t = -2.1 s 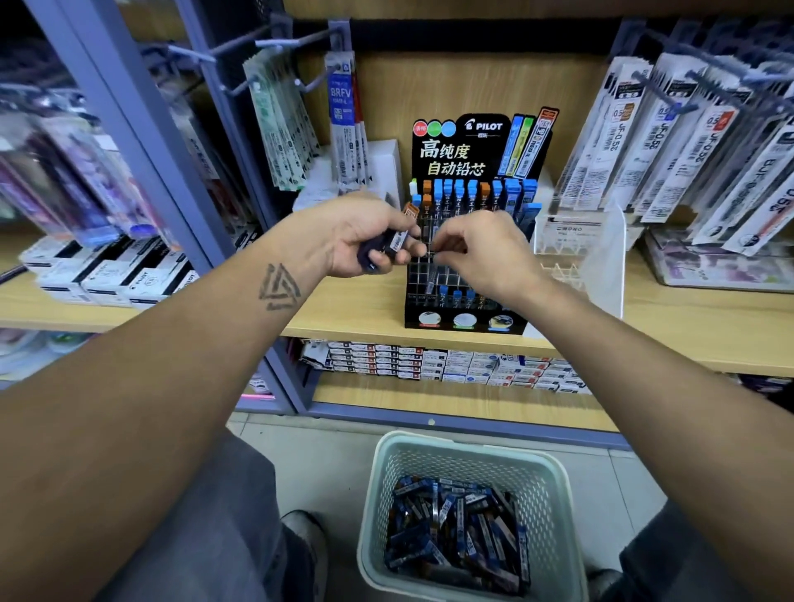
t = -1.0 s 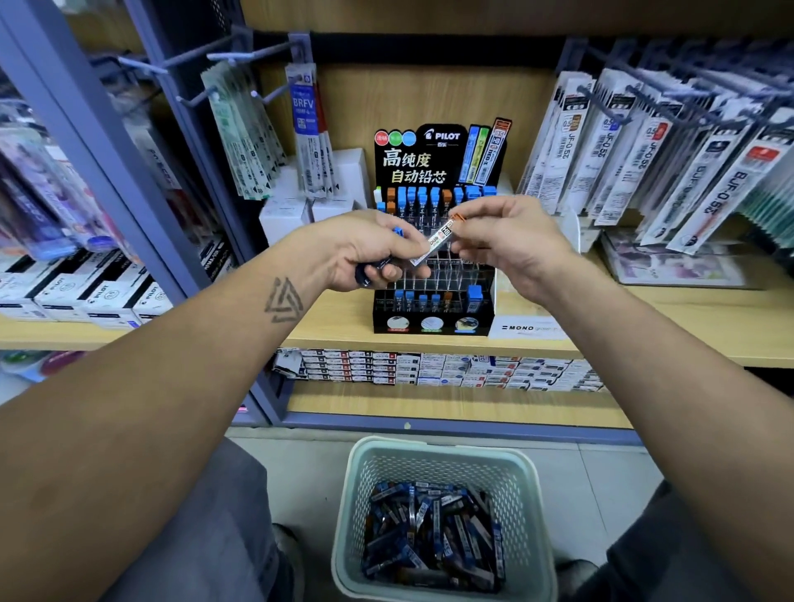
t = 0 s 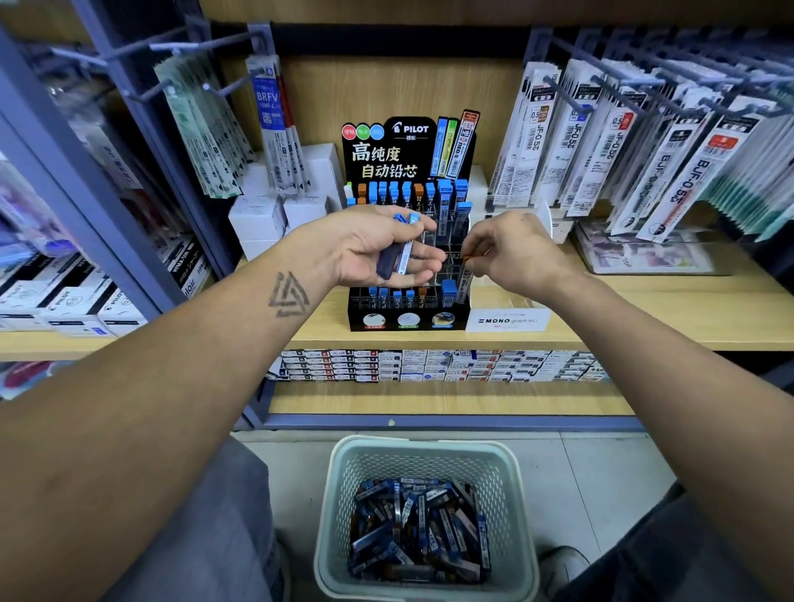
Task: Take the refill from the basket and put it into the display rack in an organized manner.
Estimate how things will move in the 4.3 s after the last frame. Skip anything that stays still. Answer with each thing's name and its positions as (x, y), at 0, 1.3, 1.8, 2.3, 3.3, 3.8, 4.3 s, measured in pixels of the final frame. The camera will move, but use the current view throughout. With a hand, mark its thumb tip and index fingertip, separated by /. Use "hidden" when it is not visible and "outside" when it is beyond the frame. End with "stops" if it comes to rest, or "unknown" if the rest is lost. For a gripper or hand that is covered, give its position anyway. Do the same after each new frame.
wide orange-capped lead refill case: (465, 281) (464, 297) stops
slim blue-capped lead refill tube: (407, 246) (367, 246) (365, 277) (358, 283) (372, 296) stops
wide blue-capped lead refill case: (391, 252) (314, 262) (317, 257) (329, 238) (456, 255) (448, 275) (447, 274)
left hand: (418, 233)/(434, 233) (350, 252)/(350, 252) (336, 237)/(346, 243) (324, 217)/(354, 249) (425, 253)/(436, 244) (419, 257)/(427, 249) (421, 404)/(425, 415)
right hand: (468, 265)/(462, 257) (386, 236)/(384, 225) (364, 265)/(353, 260) (361, 274)/(349, 280) (461, 248)/(452, 238) (472, 259)/(444, 259) (475, 449)/(467, 456)

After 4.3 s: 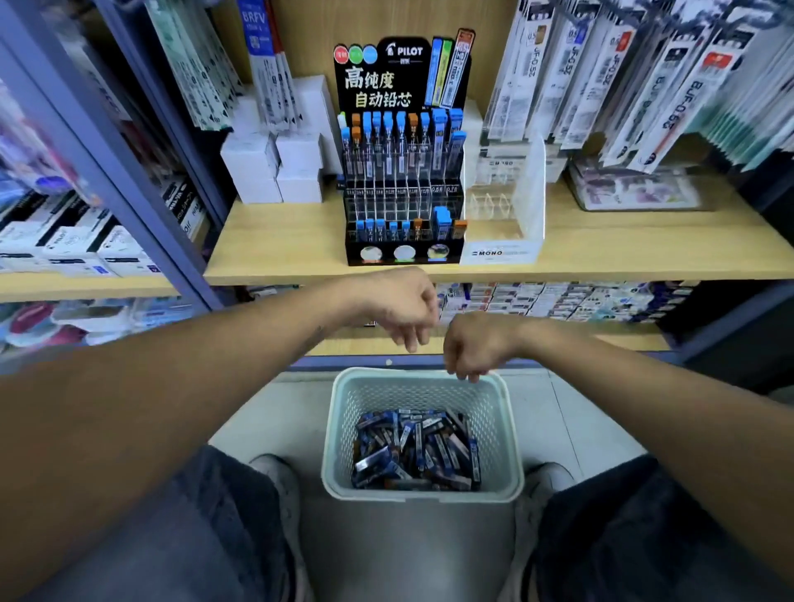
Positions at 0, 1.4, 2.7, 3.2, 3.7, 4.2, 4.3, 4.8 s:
bunch of lead refill cases: hidden (409, 432) (405, 431) (395, 431) (396, 438) (401, 424) (401, 407) (391, 327)
wide blue-capped lead refill case: hidden hidden hidden (423, 465) (423, 440) (427, 435) (432, 419) (426, 351)
pale pink refill tube: hidden hidden (415, 448) (407, 453) (403, 460) (401, 450) (399, 433) (388, 345)
left hand: (418, 331)/(422, 341) (428, 428)/(414, 425) (425, 422)/(421, 416) (417, 421)/(407, 414) (417, 436)/(409, 428) (426, 420)/(423, 417) (428, 408)/(426, 404) (428, 328)/(424, 318)
right hand: (468, 372)/(461, 380) (415, 451)/(422, 440) (437, 469)/(414, 445) (437, 476)/(428, 471) (426, 451)/(423, 440) (435, 423)/(427, 413) (439, 410)/(431, 402) (441, 332)/(435, 331)

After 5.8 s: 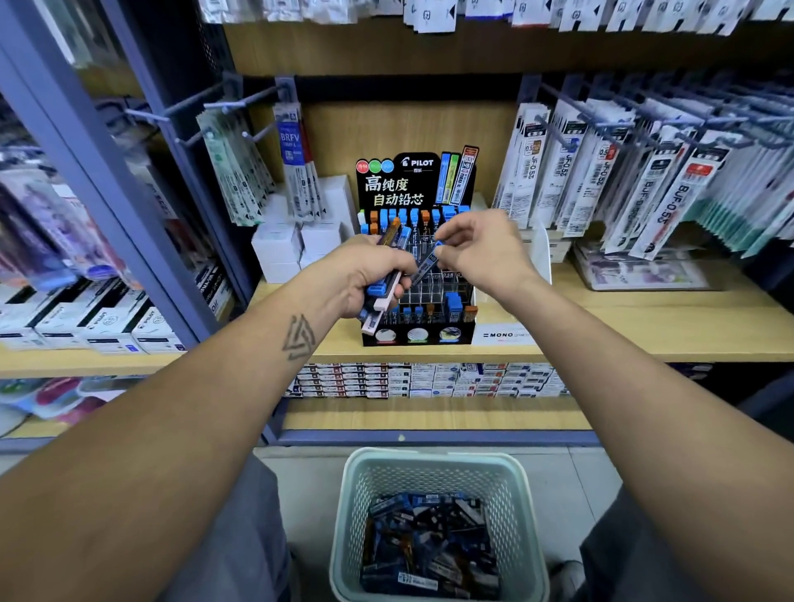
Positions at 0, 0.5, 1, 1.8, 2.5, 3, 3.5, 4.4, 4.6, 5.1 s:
bunch of lead refill cases: (386, 271) (390, 269) (397, 270) (387, 262) (389, 238) (384, 234) (397, 240) (394, 254) stops
wide blue-capped lead refill case: (424, 264) (432, 272) (436, 280) (439, 280) (460, 243) (454, 215) (450, 235) (450, 218) stops
pale pink refill tube: (388, 290) (393, 288) (400, 288) (391, 280) (397, 259) (390, 258) (402, 262) (410, 268) (413, 261) (437, 241)
pale pink refill tube: (372, 321) (379, 318) (386, 319) (378, 310) (390, 287) (383, 287) (393, 290) hidden hidden (410, 296)
left hand: (413, 275)/(404, 266) (415, 272)/(404, 262) (421, 272)/(410, 261) (412, 265)/(397, 252) (409, 238)/(396, 228) (408, 233)/(400, 225) (421, 238)/(413, 229) (420, 240)/(408, 239) (415, 227)/(407, 233) (418, 237)/(407, 235)
right hand: (439, 252)/(437, 245) (441, 253)/(432, 243) (442, 261)/(430, 256) (450, 259)/(441, 251) (478, 222)/(471, 215) (467, 192)/(459, 184) (461, 210)/(451, 208) (407, 290)/(419, 269) (420, 288)/(422, 264) (456, 255)/(445, 242)

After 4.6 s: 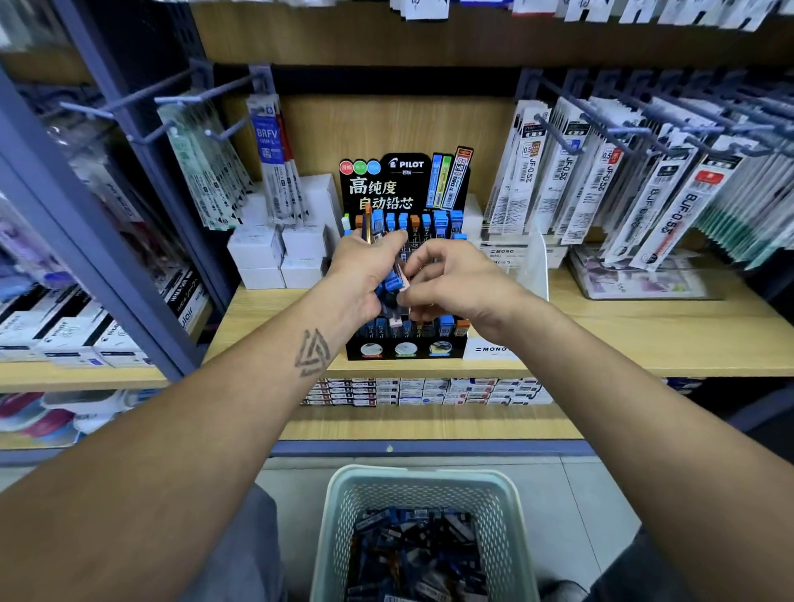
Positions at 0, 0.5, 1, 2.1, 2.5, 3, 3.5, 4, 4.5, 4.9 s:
bunch of lead refill cases: (381, 262) (386, 264) (409, 265) (436, 259) (421, 252) (431, 247) (436, 252) (430, 256) (425, 258) (411, 254)
pale pink refill tube: (401, 273) (428, 251) (461, 257) (476, 265) (518, 226) (494, 225) (501, 291) (476, 321) stops
pale pink refill tube: hidden (398, 309) (417, 312) (437, 313) (430, 300) (439, 296) (444, 301) (434, 306) (436, 307) (438, 296)
left hand: (403, 235)/(395, 241) (406, 245)/(395, 242) (438, 254)/(429, 258) (476, 261)/(455, 240) (454, 248)/(438, 234) (462, 244)/(446, 231) (469, 247)/(453, 234) (465, 253)/(449, 238) (460, 252)/(447, 244) (445, 237)/(433, 234)
right hand: (407, 305)/(410, 278) (448, 267)/(436, 253) (470, 269)/(466, 250) (479, 271)/(477, 263) (519, 229)/(523, 225) (494, 226)/(494, 214) (504, 284)/(500, 276) (479, 313)/(473, 306) (491, 284)/(482, 281) (439, 301)/(444, 273)

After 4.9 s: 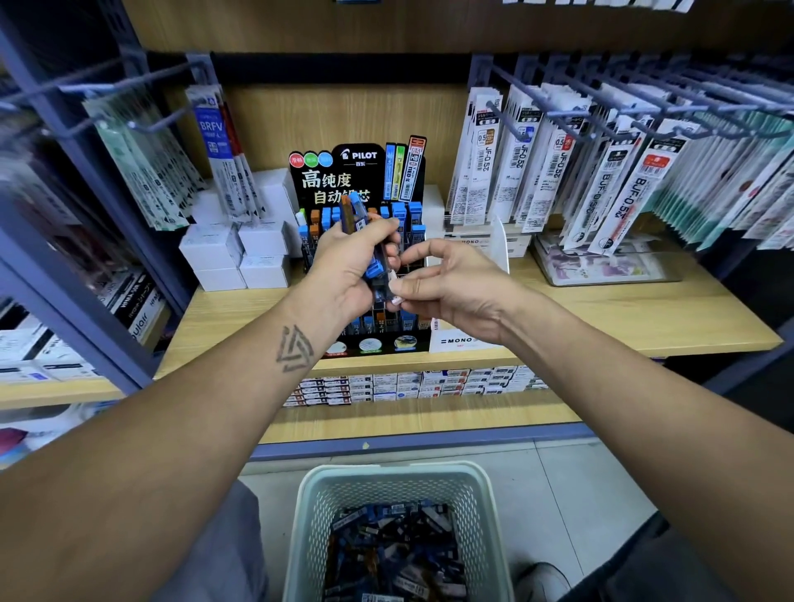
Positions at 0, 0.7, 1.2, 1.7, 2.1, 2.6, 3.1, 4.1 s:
bunch of lead refill cases: (366, 247) (381, 248) (384, 251) (383, 252) (370, 249) (371, 242) stops
pale pink refill tube: (395, 289) (466, 265) (439, 310) stops
slim blue-capped lead refill tube: hidden hidden hidden hidden (384, 299) (394, 261) (426, 256) (412, 261)
left hand: (399, 228)/(386, 225) (414, 241)/(401, 232) (418, 245)/(405, 234) (414, 243)/(403, 235) (396, 237)/(387, 234) (397, 231)/(389, 229) (403, 245)/(389, 231) (403, 245)/(395, 230)
right hand: (394, 294)/(399, 265) (461, 261)/(466, 255) (439, 304)/(440, 296) (433, 286)/(426, 277) (389, 296)/(399, 270) (396, 290)/(407, 265) (429, 288)/(429, 269) (413, 239)/(417, 222)

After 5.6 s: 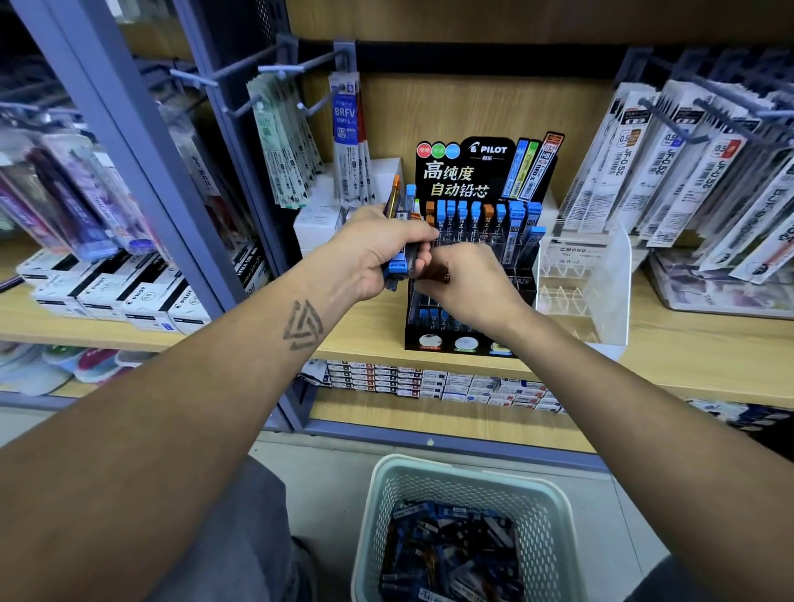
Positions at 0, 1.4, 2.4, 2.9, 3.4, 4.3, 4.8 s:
bunch of lead refill cases: (398, 232) (383, 225) (380, 225) (382, 225) (380, 222) (379, 224) (393, 237)
slim blue-capped lead refill tube: (413, 273) (437, 279) (414, 309) (410, 313) (405, 300) (407, 300) (409, 321)
left hand: (436, 240)/(422, 228) (423, 232)/(407, 217) (418, 233)/(404, 216) (419, 234)/(401, 217) (416, 230)/(400, 218) (416, 230)/(399, 214) (432, 246)/(424, 237)
right hand: (420, 284)/(418, 284) (453, 254)/(446, 244) (407, 300)/(418, 304) (402, 312)/(401, 305) (412, 275)/(411, 273) (390, 296)/(416, 298) (439, 233)/(439, 262)

